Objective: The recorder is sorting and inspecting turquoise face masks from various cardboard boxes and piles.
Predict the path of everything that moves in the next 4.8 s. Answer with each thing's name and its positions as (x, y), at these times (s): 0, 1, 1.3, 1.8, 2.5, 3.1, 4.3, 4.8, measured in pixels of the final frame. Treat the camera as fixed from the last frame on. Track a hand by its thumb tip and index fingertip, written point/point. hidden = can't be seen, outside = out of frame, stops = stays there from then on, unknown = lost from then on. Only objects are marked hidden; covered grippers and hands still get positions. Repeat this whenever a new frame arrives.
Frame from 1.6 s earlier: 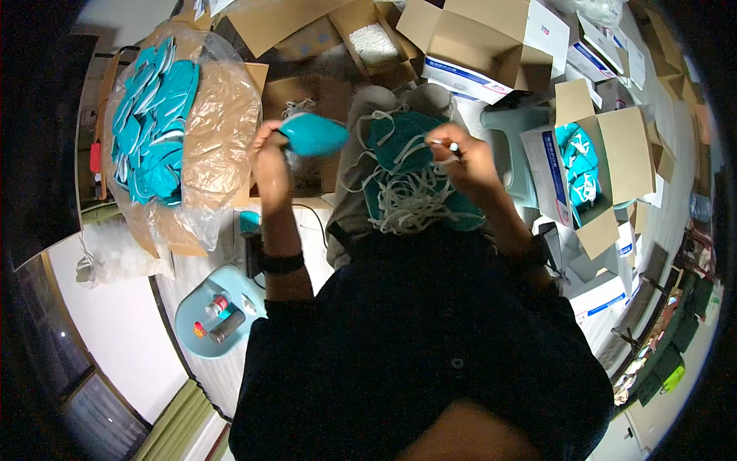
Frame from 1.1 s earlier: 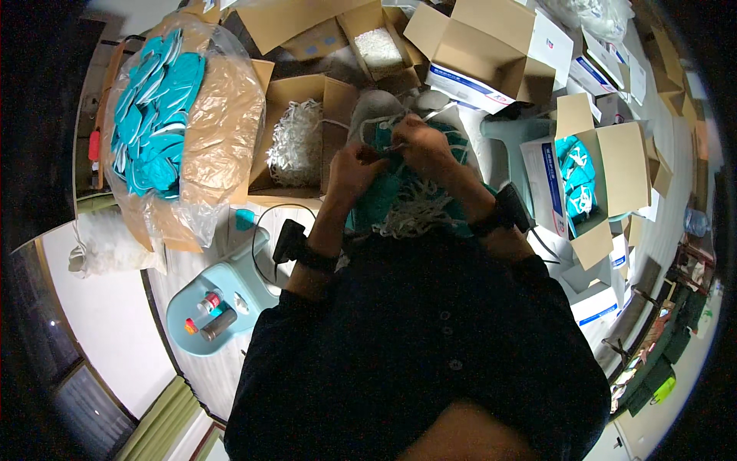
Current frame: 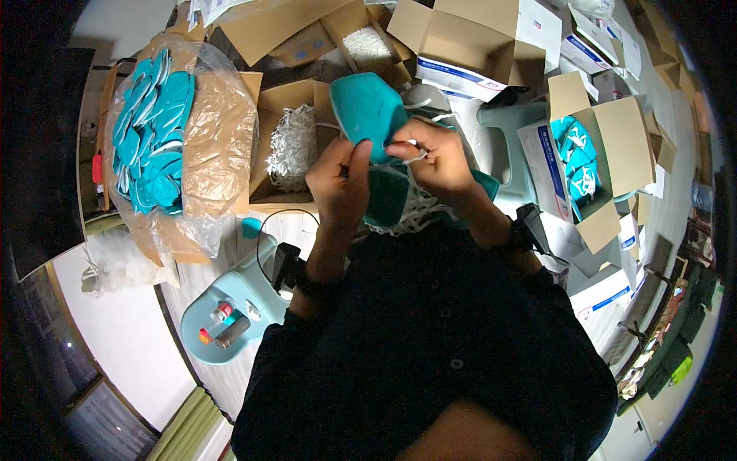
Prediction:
stack of turquoise face masks: (387, 196) (381, 200) (357, 178) (348, 181) (275, 181) (363, 183) (377, 207) (328, 167)
turquoise face mask: (368, 112) (384, 112) (360, 121) (351, 100) hidden hidden hidden hidden
turquoise face mask: hidden hidden hidden hidden hidden (399, 139) (395, 134) (319, 97)
tangle of white elastic straps: (419, 205) (419, 205) (419, 205) (419, 205) (419, 205) (391, 215) (406, 201) (406, 201)
left hand: (363, 146)/(362, 147) (373, 141)/(371, 143) (320, 136)/(326, 140) (325, 123)/(331, 118) (252, 139)/(272, 147) (382, 149)/(372, 131) (401, 157)/(391, 135) (305, 117)/(309, 116)
right hand: (403, 140)/(405, 140) (402, 126)/(411, 111) (401, 160)/(407, 162) (372, 149)/(363, 143) (428, 178)/(429, 186) (446, 330)/(439, 312) (398, 154)/(396, 147) (422, 171)/(413, 165)

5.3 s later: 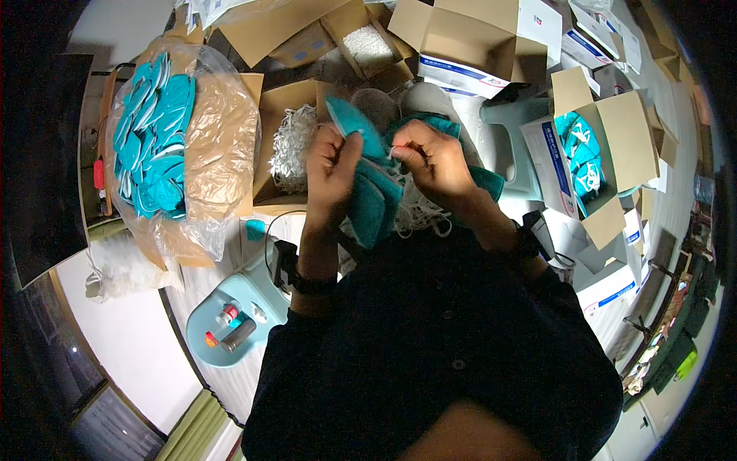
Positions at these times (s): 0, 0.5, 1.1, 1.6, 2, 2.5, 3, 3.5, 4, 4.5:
stack of turquoise face masks: (373, 205) (390, 212) (352, 212) (378, 207) (399, 205) (368, 190) (308, 180) (287, 187) (377, 228) (403, 218)
turquoise face mask: (357, 129) (374, 130) (377, 124) (390, 128) (401, 130) (348, 105) (273, 149) hidden hidden hidden
turquoise face mask: hidden hidden hidden hidden hidden (428, 138) (428, 138) (428, 138) (428, 130) (396, 118)
left hand: (359, 139)/(360, 132) (372, 148)/(372, 153) (350, 139)/(360, 143) (380, 148)/(372, 147) (389, 151)/(380, 150) (334, 136)/(329, 127) (244, 149)/(254, 143) (253, 139)/(275, 158) (403, 170)/(384, 171) (401, 138)/(407, 146)
right hand: (395, 153)/(399, 146) (403, 168)/(413, 166) (429, 148)/(426, 116) (414, 118)/(415, 104) (437, 101)/(435, 101) (379, 151)/(365, 142) (381, 192)/(376, 193) (439, 203)/(436, 192) (450, 111)/(463, 118) (416, 138)/(417, 131)

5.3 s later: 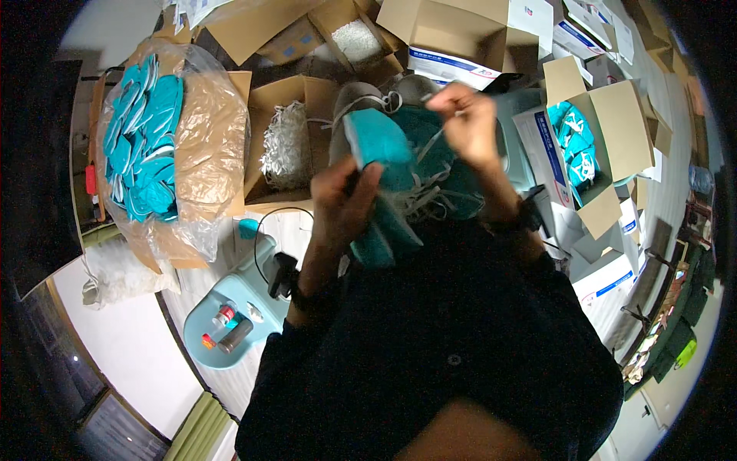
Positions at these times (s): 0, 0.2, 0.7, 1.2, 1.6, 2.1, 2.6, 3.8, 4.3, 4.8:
stack of turquoise face masks: (382, 233) (356, 228) (382, 220) (383, 229) (340, 243) (381, 220) (369, 224) (368, 222) (391, 233) (392, 215)
turquoise face mask: (380, 145) (345, 136) (362, 123) (356, 138) (320, 142) (407, 87) hidden hidden hidden hidden
turquoise face mask: hidden hidden hidden hidden hidden hidden (417, 128) (418, 132) (431, 145) (381, 121)
left hand: (369, 167)/(370, 169) (335, 157)/(345, 150) (377, 152)/(372, 147) (373, 160)/(363, 138) (328, 180)/(331, 166) (357, 160)/(353, 157) (363, 158)/(351, 180) (384, 160)/(382, 148) (423, 171)/(410, 153) (386, 145)/(387, 144)
right hand: (442, 102)/(438, 103) (432, 121)/(426, 114) (393, 147)/(404, 108) (408, 118)/(409, 122) (427, 104)/(428, 105) (433, 93)/(428, 109) (388, 197)/(388, 193) (439, 143)/(450, 127) (446, 100)/(447, 90) (403, 157)/(407, 135)

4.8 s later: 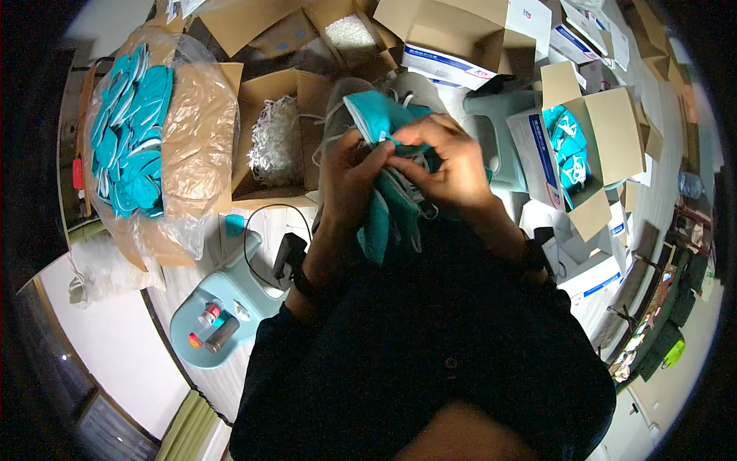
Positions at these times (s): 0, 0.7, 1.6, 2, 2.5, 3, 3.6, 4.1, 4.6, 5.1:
stack of turquoise face masks: (388, 214) (394, 223) (389, 223) (374, 232) (378, 217) (354, 217) (367, 222) (346, 194) (343, 192) (272, 189)
turquoise face mask: (382, 119) (395, 115) (386, 129) (386, 134) (359, 128) (364, 125) (395, 124) (319, 92) (325, 110) (264, 153)
left hand: (384, 143)/(385, 142) (393, 147)/(387, 145) (393, 162)/(388, 152) (366, 163)/(361, 160) (348, 149)/(341, 151) (330, 150)/(324, 147) (372, 147)/(366, 143) (308, 134)/(308, 132) (315, 142)/(311, 140) (223, 154)/(231, 144)
right hand: (402, 156)/(407, 134) (408, 143)/(410, 136) (405, 153)/(400, 133) (439, 120)/(436, 123) (391, 157)/(395, 153) (410, 149)/(405, 122) (409, 121)/(414, 104) (401, 128)/(402, 120) (371, 163)/(378, 164) (414, 182)/(409, 179)

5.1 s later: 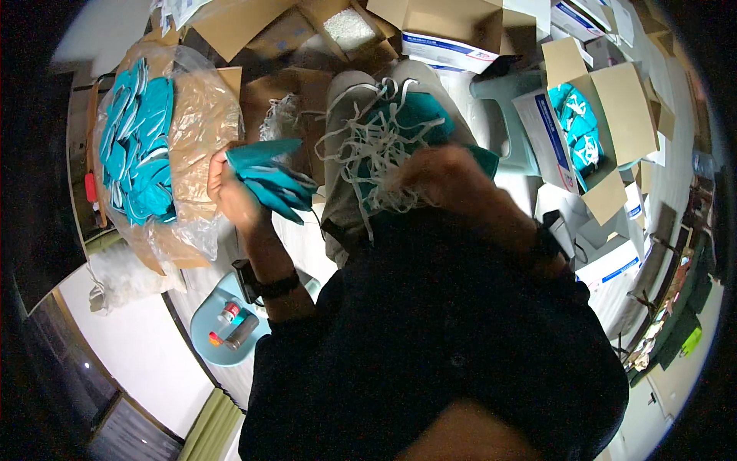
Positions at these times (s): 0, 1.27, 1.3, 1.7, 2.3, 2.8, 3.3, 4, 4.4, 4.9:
stack of turquoise face masks: (276, 188) (399, 208) (398, 207) (399, 209) (358, 215) (389, 218) (360, 228) (389, 199) (355, 183) (347, 185)
turquoise face mask: hidden (396, 118) (394, 118) (387, 116) (345, 134) (353, 137) (383, 113) (377, 118) (312, 86) (305, 102)
left hand: (226, 158)/(232, 148) (406, 140)/(398, 136) (407, 142)/(396, 136) (402, 145)/(390, 148) (342, 148)/(345, 140) (377, 150)/(371, 145) (354, 145)/(367, 152) (369, 140)/(362, 138) (320, 122)/(323, 119) (309, 137)/(308, 145)
right hand: (418, 172)/(412, 169) (421, 133)/(416, 131) (420, 132)/(414, 131) (406, 127)/(407, 126) (405, 108)/(403, 97) (408, 96)/(414, 99) (398, 106)/(396, 100) (404, 107)/(396, 103) (383, 115)/(380, 109) (416, 81)/(418, 89)

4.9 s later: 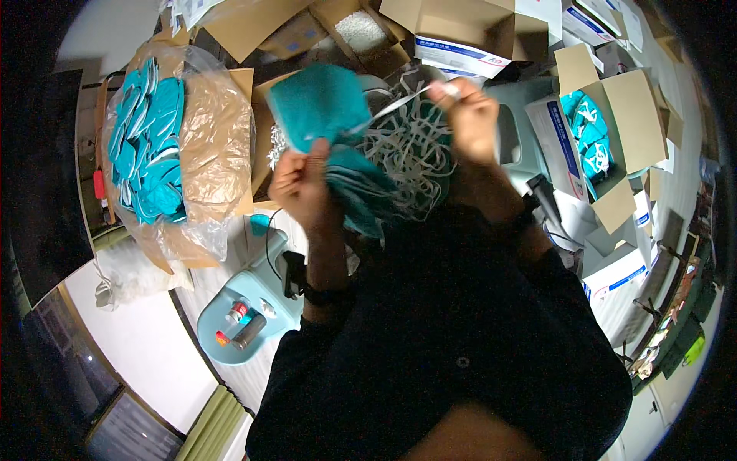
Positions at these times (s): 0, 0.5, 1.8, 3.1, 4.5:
stack of turquoise face masks: (362, 190) (318, 208) (417, 206) (376, 225) (363, 195)
turquoise face mask: (320, 106) (288, 136) hidden hidden hidden
turquoise face mask: hidden hidden (410, 107) (361, 139) (332, 94)
left hand: (324, 141)/(323, 149) (279, 165)/(278, 156) (414, 136)/(409, 138) (333, 151)/(342, 145) (332, 137)/(332, 139)
right hand: (431, 88)/(433, 95) (440, 146)/(436, 137) (427, 122)/(426, 110) (437, 121)/(436, 119) (411, 127)/(409, 117)

